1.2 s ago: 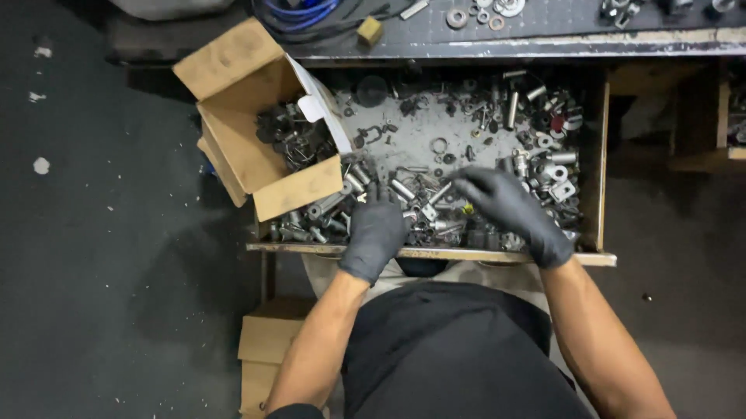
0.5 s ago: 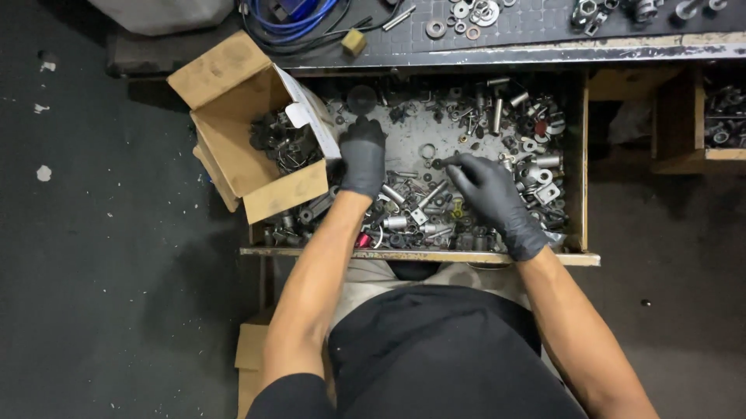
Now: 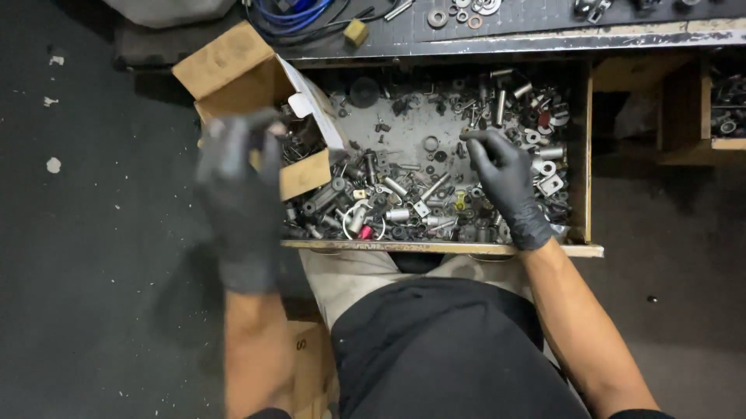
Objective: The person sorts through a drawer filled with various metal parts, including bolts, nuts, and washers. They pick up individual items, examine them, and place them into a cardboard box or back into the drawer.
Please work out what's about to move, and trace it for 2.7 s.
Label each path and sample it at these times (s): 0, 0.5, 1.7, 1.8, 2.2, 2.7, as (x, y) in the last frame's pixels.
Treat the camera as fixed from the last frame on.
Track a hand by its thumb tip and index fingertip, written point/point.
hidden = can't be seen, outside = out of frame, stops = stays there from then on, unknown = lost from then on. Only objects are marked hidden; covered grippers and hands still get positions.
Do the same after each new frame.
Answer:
silver metal ring washer: (430, 143) hidden (506, 228) (507, 227) (509, 230) (541, 184)
left hand: (286, 134)/(278, 116) (382, 154)/(386, 140) (506, 236)/(509, 219) (503, 234)/(509, 218) (499, 236)/(507, 221) (520, 194)/(511, 190)
right hand: (468, 142)/(458, 135) (433, 158)/(428, 141) (521, 227)/(513, 208) (525, 228)/(513, 206) (529, 232)/(511, 220) (552, 194)/(554, 190)

